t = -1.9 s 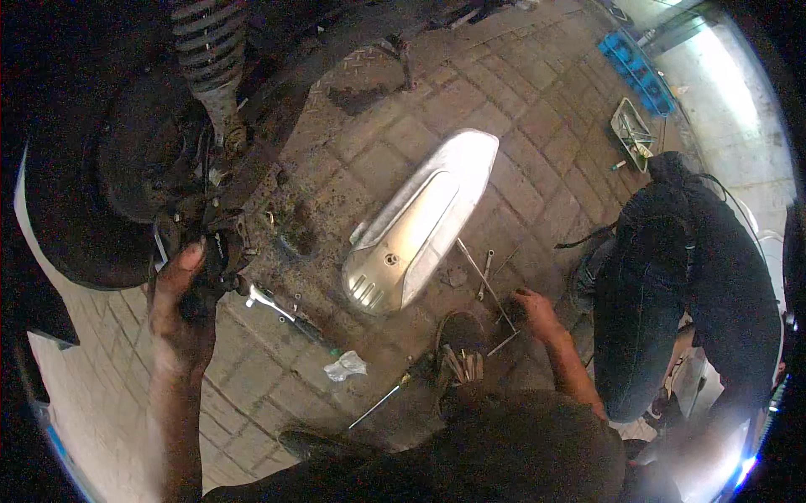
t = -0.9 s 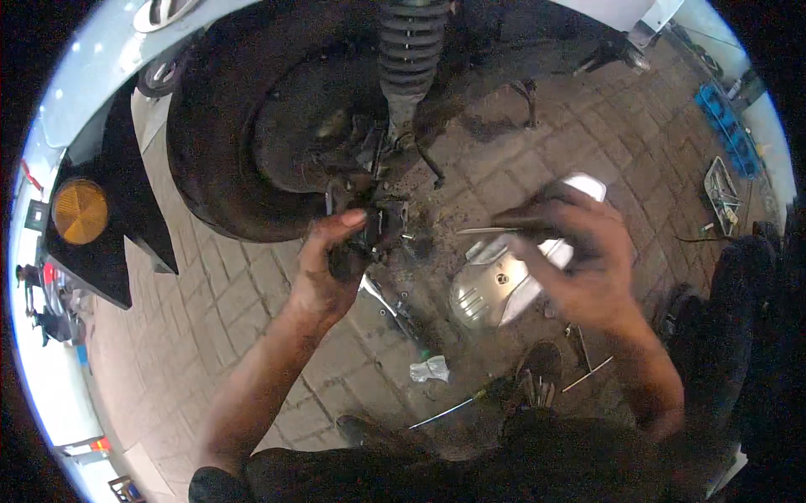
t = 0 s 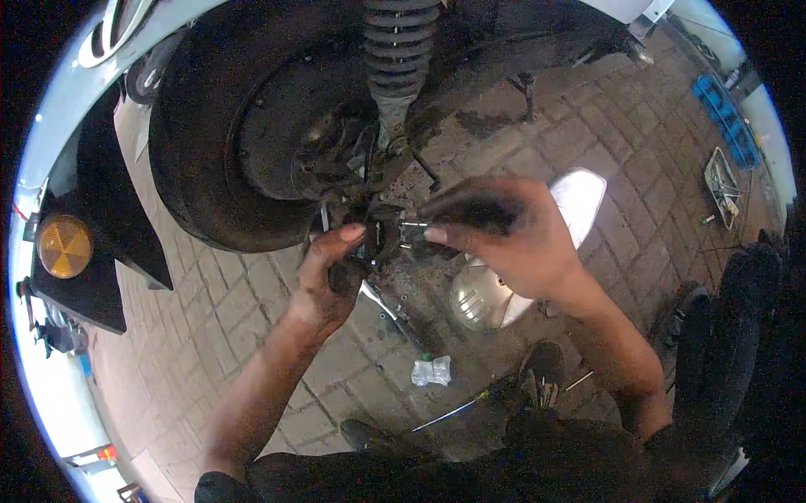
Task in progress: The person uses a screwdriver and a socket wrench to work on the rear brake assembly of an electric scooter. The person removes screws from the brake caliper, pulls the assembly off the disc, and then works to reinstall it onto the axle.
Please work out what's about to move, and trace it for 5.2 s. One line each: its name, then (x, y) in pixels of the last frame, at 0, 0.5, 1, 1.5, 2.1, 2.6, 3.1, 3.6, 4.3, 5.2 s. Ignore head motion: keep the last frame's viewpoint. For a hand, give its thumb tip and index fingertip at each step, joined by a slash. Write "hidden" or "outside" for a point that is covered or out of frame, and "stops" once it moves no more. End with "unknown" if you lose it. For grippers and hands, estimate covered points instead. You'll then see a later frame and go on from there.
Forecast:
black brake caliper: (363, 235) (368, 235) (338, 245) (365, 241) (366, 236) (375, 235) (377, 235) (363, 235) (356, 231) (358, 226)
L-shaped hex key: hidden hidden hidden hidden (591, 285) (594, 282) (608, 245) (449, 265) (438, 259) (447, 254)
left hand: (343, 228)/(375, 206) (347, 227)/(380, 214) (332, 240)/(350, 220) (365, 245)/(360, 207) (363, 240)/(364, 214) (384, 241)/(359, 209) (380, 236)/(373, 209) (341, 216)/(374, 211) (344, 224)/(377, 221) (379, 238)/(366, 198)
right hand: (459, 237)/(450, 213) (421, 238)/(436, 227) (444, 221)/(451, 191) (606, 307)/(615, 308) (590, 289)/(603, 298) (588, 291)/(604, 291) (602, 251)/(608, 237) (481, 275)/(477, 257) (493, 299)/(467, 267) (466, 259)/(466, 254)

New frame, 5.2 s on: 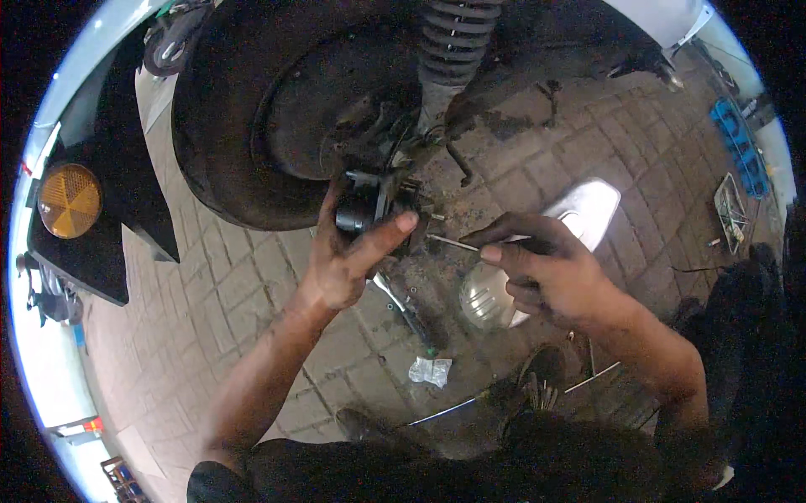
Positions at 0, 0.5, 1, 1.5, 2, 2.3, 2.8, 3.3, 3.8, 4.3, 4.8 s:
black brake caliper: (382, 211) (370, 216) (378, 212) (381, 213) (383, 215) (381, 219) (367, 217) (398, 226) (380, 243) (398, 259) (383, 251)
L-shaped hex key: (471, 248) (460, 249) (472, 253) (474, 247) (514, 249) (499, 243) (469, 239) (497, 208) (488, 207) (480, 207) (466, 219)
left hand: (405, 225)/(391, 183) (385, 229)/(383, 171) (386, 224)/(384, 179) (394, 231)/(380, 177) (398, 231)/(375, 184) (384, 232)/(392, 196) (374, 234)/(382, 186) (377, 184)/(410, 200) (374, 235)/(369, 220) (380, 262)/(373, 248) (375, 253)/(362, 216)
right hand: (491, 254)/(488, 249) (490, 284)/(495, 248) (521, 290)/(497, 274) (505, 254)/(521, 224) (538, 266)/(533, 246) (521, 258)/(516, 244) (505, 282)/(494, 247) (536, 260)/(491, 211) (490, 250)/(467, 224) (481, 224)/(472, 204) (491, 233)/(482, 218)

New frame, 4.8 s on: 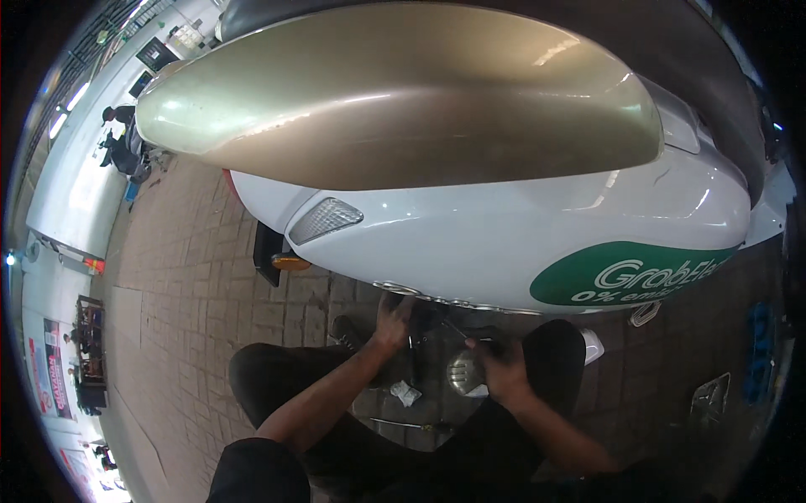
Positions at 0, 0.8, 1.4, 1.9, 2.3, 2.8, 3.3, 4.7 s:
black brake caliper: (422, 317) (443, 307) (438, 319) (450, 318) (449, 312) (439, 305) (409, 289) (420, 290)
L-shaped hex key: (462, 334) hidden hidden hidden hidden (493, 316) stops
left hand: (417, 315)/(421, 292) (427, 296)/(428, 288) (433, 296)/(434, 284) (443, 297)/(448, 286) (444, 291)/(447, 283) (439, 299)/(440, 283) (416, 285)/(422, 277) (415, 264)/(432, 265)
right hand: (474, 344)/(476, 333) (490, 337)/(488, 324) (487, 337)/(494, 307) (455, 338)/(461, 296) (457, 334)/(458, 291) (489, 360)/(499, 341) (580, 414)/(577, 413) (436, 432)/(434, 412)

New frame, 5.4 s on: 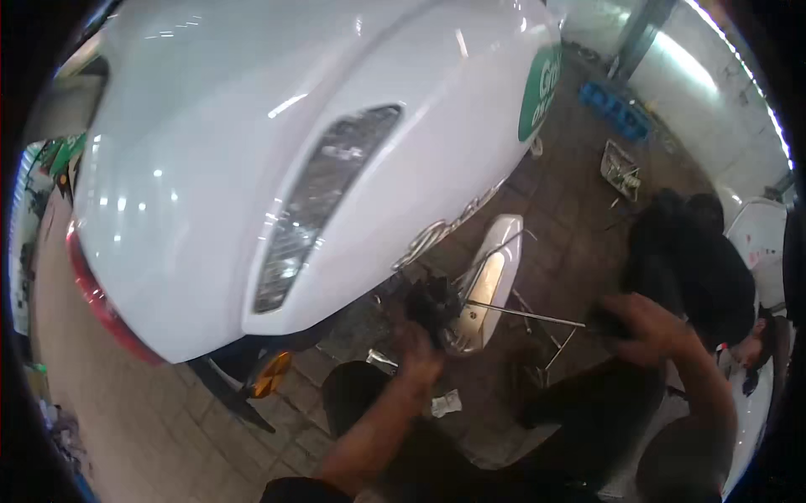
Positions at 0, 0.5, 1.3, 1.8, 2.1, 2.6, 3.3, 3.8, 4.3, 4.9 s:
black brake caliper: (432, 308) (419, 308) (411, 312) (404, 318) (407, 314) (407, 312) (401, 316) (398, 327) (402, 322) (390, 329)
L-shaped hex key: (438, 269) (438, 269) (438, 269) (438, 269) (438, 269) (438, 269) (438, 269) (434, 274) (431, 278) (462, 311)
long screwdriver with black and yellow handle: (554, 321) (514, 373) (479, 388) (462, 405) (469, 394) (469, 392) (455, 418) stops
left hand: (389, 291)/(412, 280) (388, 294)/(412, 282) (387, 302)/(403, 292) (374, 295)/(399, 284) (379, 292)/(403, 280) (374, 293)/(398, 285) (372, 293)/(392, 287) (379, 312)/(394, 313) (369, 305)/(392, 302) (354, 304)/(383, 295)
right hand: (604, 346)/(596, 311) (549, 421)/(548, 395) (508, 428)/(501, 410) (479, 452)/(477, 431) (485, 451)/(484, 429) (485, 441)/(476, 430) (491, 287)/(479, 274) (440, 292)/(428, 288) (436, 283)/(424, 277) (475, 325)/(465, 317)

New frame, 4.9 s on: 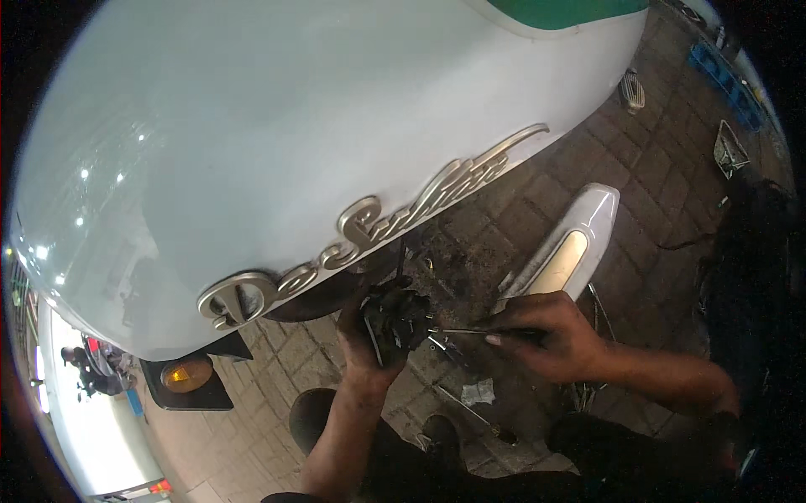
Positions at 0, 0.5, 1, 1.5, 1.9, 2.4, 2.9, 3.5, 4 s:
L-shaped hex key: (474, 332) (470, 345) (475, 339) (459, 336) (455, 338) (464, 337) (459, 334) (456, 344) (454, 343)
right hand: (502, 344)/(491, 330) (504, 382)/(482, 355) (497, 374)/(480, 349) (471, 344)/(472, 328) (479, 347)/(480, 338) (490, 360)/(490, 321) (476, 342)/(480, 315) (510, 355)/(477, 327) (520, 361)/(490, 339)

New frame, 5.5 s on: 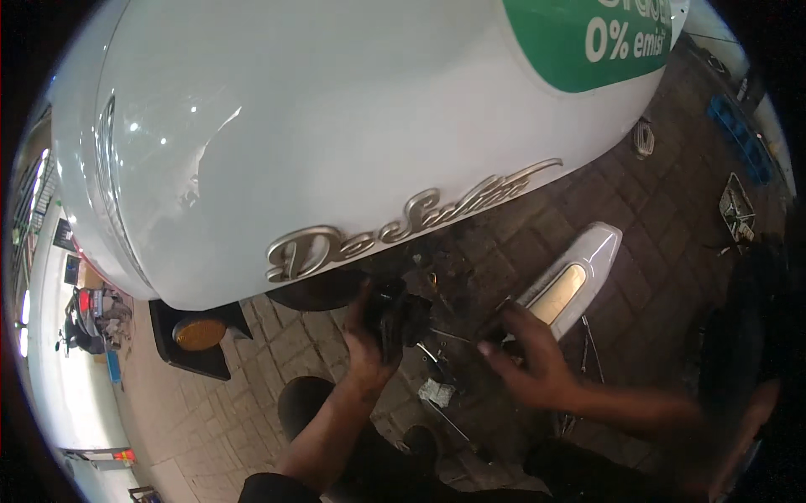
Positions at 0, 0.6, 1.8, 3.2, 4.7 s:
black brake caliper: (401, 319) (420, 316) (421, 313) (413, 311) (415, 319)
L-shaped hex key: (466, 340) (491, 333) (490, 335) (516, 329) (483, 332)
left hand: (359, 286)/(395, 284) (381, 278)/(411, 275) (386, 277)/(413, 272) (383, 276)/(411, 276) (382, 296)/(407, 287)
right hand: (488, 353)/(484, 324) (526, 347)/(525, 327) (504, 343)/(504, 321) (532, 338)/(529, 333) (504, 361)/(486, 318)

